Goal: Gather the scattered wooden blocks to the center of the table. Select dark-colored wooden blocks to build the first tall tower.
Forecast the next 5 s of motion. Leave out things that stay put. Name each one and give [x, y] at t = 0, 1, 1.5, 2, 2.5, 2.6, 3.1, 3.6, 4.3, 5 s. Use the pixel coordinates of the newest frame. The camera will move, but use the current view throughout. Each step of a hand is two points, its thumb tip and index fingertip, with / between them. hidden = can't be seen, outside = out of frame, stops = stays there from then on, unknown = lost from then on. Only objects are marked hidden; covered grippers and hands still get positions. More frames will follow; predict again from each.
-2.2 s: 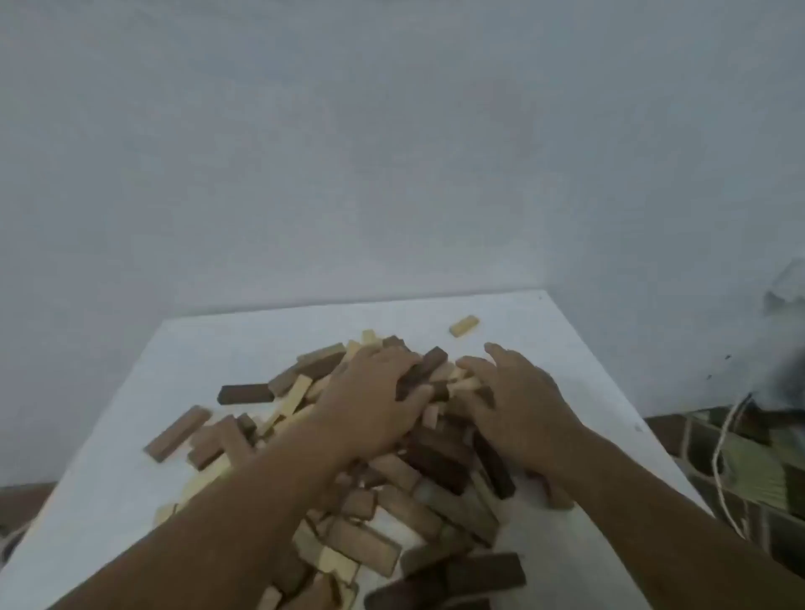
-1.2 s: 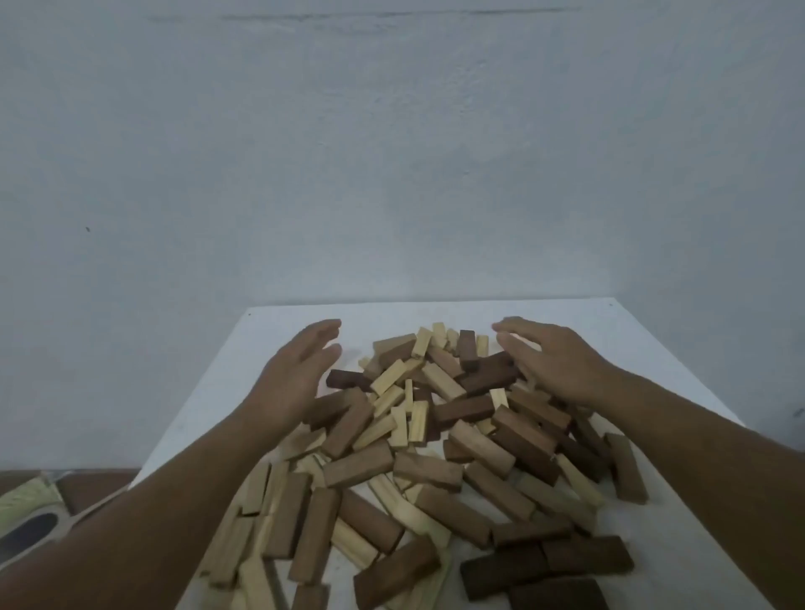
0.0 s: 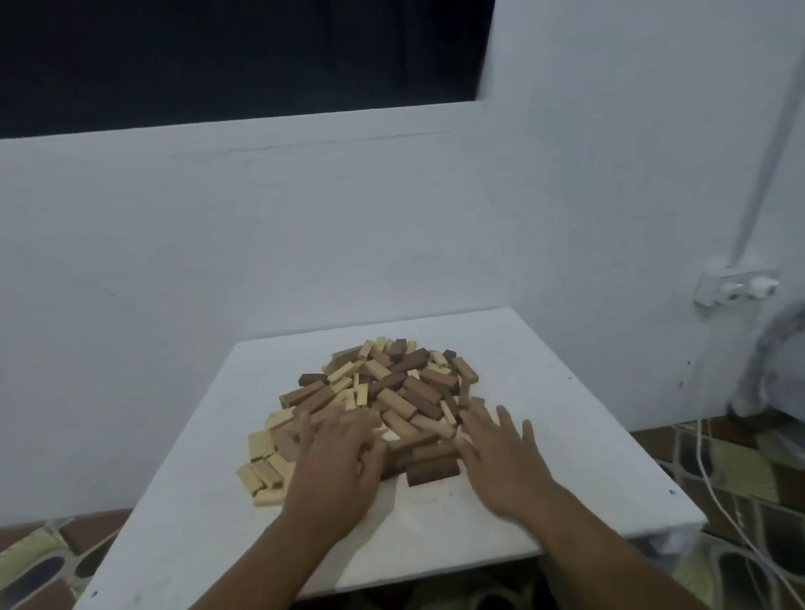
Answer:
pile of wooden blocks: [377, 405] [339, 417] stops
set of three brown blocks: hidden [550, 417] [531, 402] [528, 395] [528, 391] [528, 389] [529, 406] stops
left hand: [382, 439]/[388, 428] [465, 412]/[470, 391] [516, 420]/[525, 422] [516, 424]/[528, 427] [519, 416]/[533, 419] [521, 416]/[535, 419] [448, 386]/[447, 378] [420, 349]/[422, 347] [505, 472]/[530, 474] [498, 466]/[516, 461]
right hand: [458, 432]/[459, 403] [542, 425]/[531, 405] [534, 427]/[526, 423] [539, 425]/[526, 421] [532, 413]/[522, 411] [532, 415]/[521, 412] [456, 387]/[455, 377] [460, 385]/[461, 383] [535, 491]/[533, 468] [528, 509]/[531, 471]

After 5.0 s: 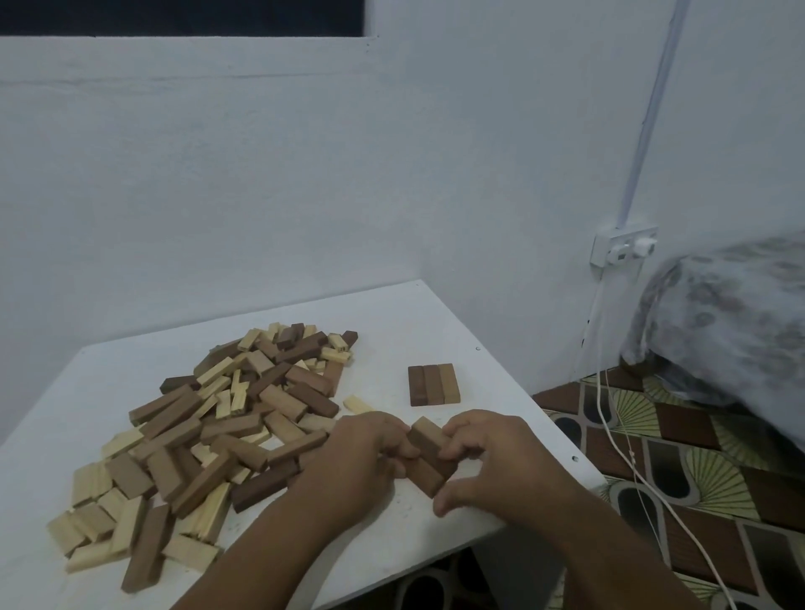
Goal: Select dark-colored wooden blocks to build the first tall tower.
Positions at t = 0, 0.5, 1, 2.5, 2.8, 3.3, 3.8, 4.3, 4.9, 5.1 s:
set of three brown blocks: [429, 457] [429, 447] [431, 374] [433, 375] [432, 375] [427, 383] stops
set of three brown blocks: hidden hidden hidden hidden hidden hidden hidden [344, 347] [439, 451] [445, 464]
left hand: [398, 459]/[418, 450] [404, 464]/[420, 431] [417, 401]/[413, 357] [415, 392]/[406, 361] [413, 392]/[406, 358] [313, 344]/[321, 313] [302, 344]/[316, 320] [318, 351]/[311, 351] [428, 433]/[415, 428] [414, 444]/[420, 420]
right hand: [428, 506]/[433, 460] [442, 479]/[442, 440] [451, 395]/[446, 367] [456, 387]/[457, 357] [455, 388]/[457, 359] [380, 339]/[362, 320] [343, 351]/[322, 326] [352, 365]/[353, 349] [426, 463]/[450, 424] [441, 494]/[456, 433]

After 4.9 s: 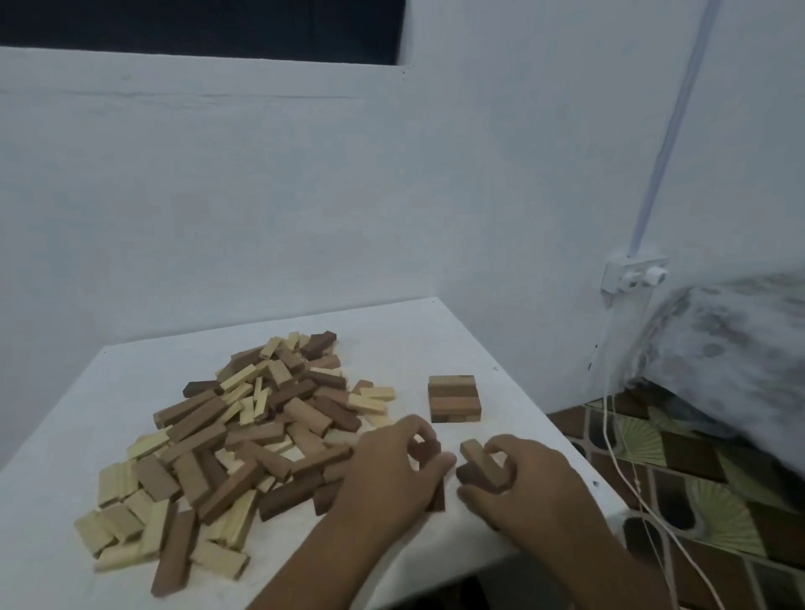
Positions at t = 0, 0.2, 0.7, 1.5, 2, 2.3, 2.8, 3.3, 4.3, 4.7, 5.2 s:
set of three brown blocks: [465, 469] [474, 483] [467, 493] [458, 413] [456, 380] [455, 383] [455, 381] [453, 393] stops
set of three brown blocks: hidden hidden hidden hidden hidden hidden hidden [342, 484] [431, 484] [422, 482] [422, 480]
left hand: [455, 450]/[441, 444] [439, 460]/[444, 437] [465, 538]/[454, 437] [459, 447]/[447, 361] [455, 405]/[447, 328] [455, 405]/[444, 320] [433, 402]/[419, 323] [318, 477]/[326, 470] [396, 482]/[415, 485] [406, 504]/[414, 488] [402, 501]/[409, 484]
right hand: [452, 480]/[473, 442] [467, 512]/[479, 452] [465, 537]/[480, 475] [464, 445]/[460, 396] [472, 401]/[471, 369] [473, 406]/[474, 371] [466, 399]/[467, 370] [348, 502]/[341, 472] [437, 526]/[428, 472] [436, 507]/[428, 474] [435, 504]/[432, 481]

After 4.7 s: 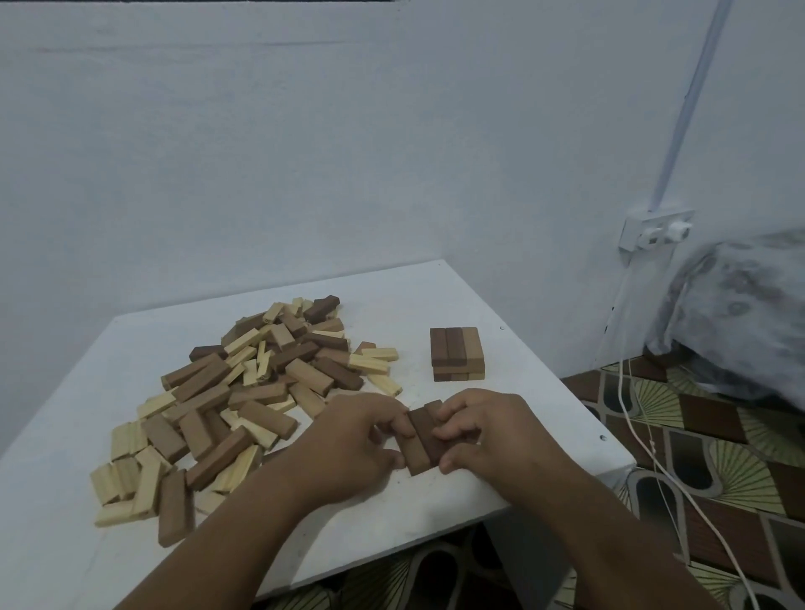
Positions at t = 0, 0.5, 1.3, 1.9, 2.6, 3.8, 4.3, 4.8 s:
set of three brown blocks: [423, 436] [422, 434] [427, 442] [451, 350] [456, 335] [453, 341] stops
set of three brown blocks: hidden hidden hidden hidden hidden [337, 409] [385, 426] [432, 433]
left hand: [407, 458]/[414, 442] [402, 455]/[408, 438] [404, 469]/[409, 435] [424, 380]/[407, 327] [439, 357]/[426, 303] [299, 418]/[316, 418] [343, 427]/[360, 430] [408, 447]/[418, 427]
right hand: [436, 461]/[428, 429] [436, 458]/[433, 436] [451, 476]/[452, 433] [475, 375]/[482, 336] [473, 353]/[482, 313] [336, 407]/[328, 375] [371, 450]/[408, 430] [437, 469]/[441, 437]

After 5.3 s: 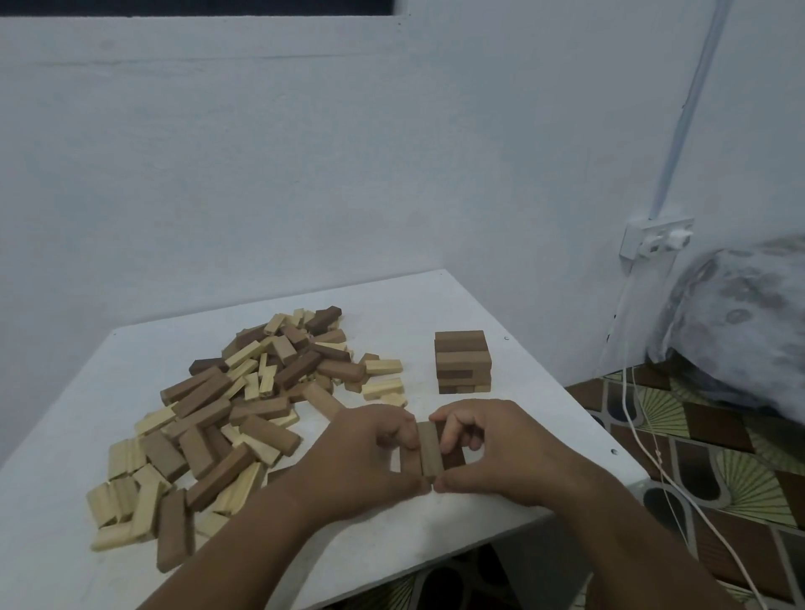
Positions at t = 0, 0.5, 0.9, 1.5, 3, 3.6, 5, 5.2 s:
set of three brown blocks: [431, 449] [450, 360] [463, 334] [461, 336] [457, 345] stops
set of three brown blocks: hidden hidden hidden hidden [322, 462] [423, 439] [408, 441] [408, 444]
left hand: [432, 487]/[413, 454] [448, 397]/[440, 338] [458, 360]/[463, 326] [456, 357]/[458, 330] [263, 424]/[294, 411] [348, 440]/[371, 439] [384, 448]/[395, 442] [372, 457]/[392, 442]
right hand: [436, 486]/[445, 460] [451, 399]/[454, 360] [470, 357]/[482, 332] [478, 353]/[480, 329] [323, 479]/[321, 456] [426, 461]/[436, 450] [378, 481]/[426, 456] [402, 483]/[431, 456]

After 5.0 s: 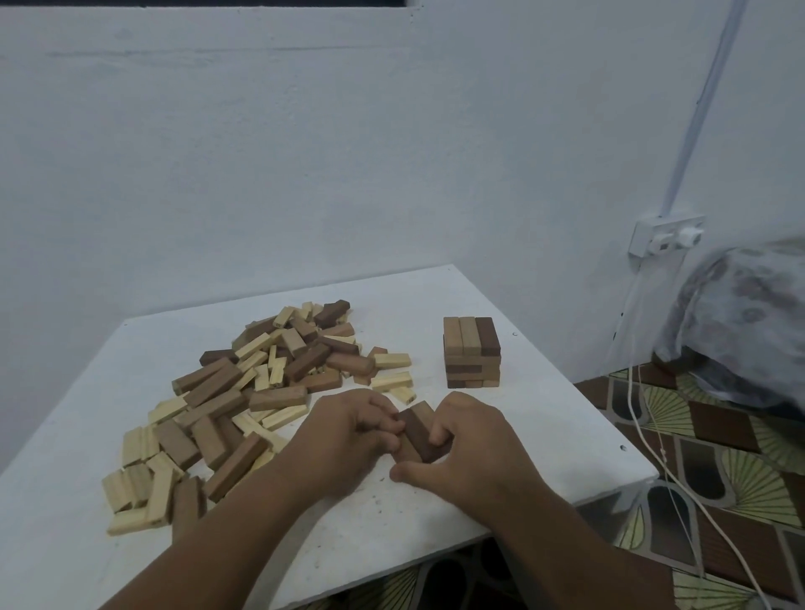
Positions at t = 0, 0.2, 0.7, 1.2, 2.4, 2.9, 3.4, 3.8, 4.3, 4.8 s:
set of three brown blocks: [418, 434] [417, 437] [447, 377] [474, 320] stops
medium brown wooden block: [351, 363] [351, 363] [351, 363] [351, 363] [351, 363] [345, 364] [374, 354] [451, 429] [438, 436] [424, 446]
dark brown wooden block: hidden hidden hidden hidden hidden [330, 345] [343, 352] [397, 414] [403, 447] [403, 447]
dark brown wooden block: [307, 361] [307, 361] hidden hidden hidden [296, 332] [333, 340] [375, 384] [361, 415] [374, 443]
left hand: [393, 440]/[404, 435] [381, 449]/[402, 434] [422, 411]/[397, 359] [453, 341]/[426, 299] [353, 345]/[350, 314] [296, 338]/[298, 321] [326, 348]/[335, 353] [393, 393]/[376, 410] [381, 410]/[356, 433] [371, 415]/[369, 408]
right hand: [388, 472]/[435, 449] [411, 475]/[440, 449] [469, 405]/[491, 375] [492, 343]/[511, 317] [403, 354]/[397, 328] [345, 373]/[345, 339] [383, 364]/[368, 352] [437, 446]/[450, 416] [428, 452]/[436, 419] [408, 480]/[413, 437]

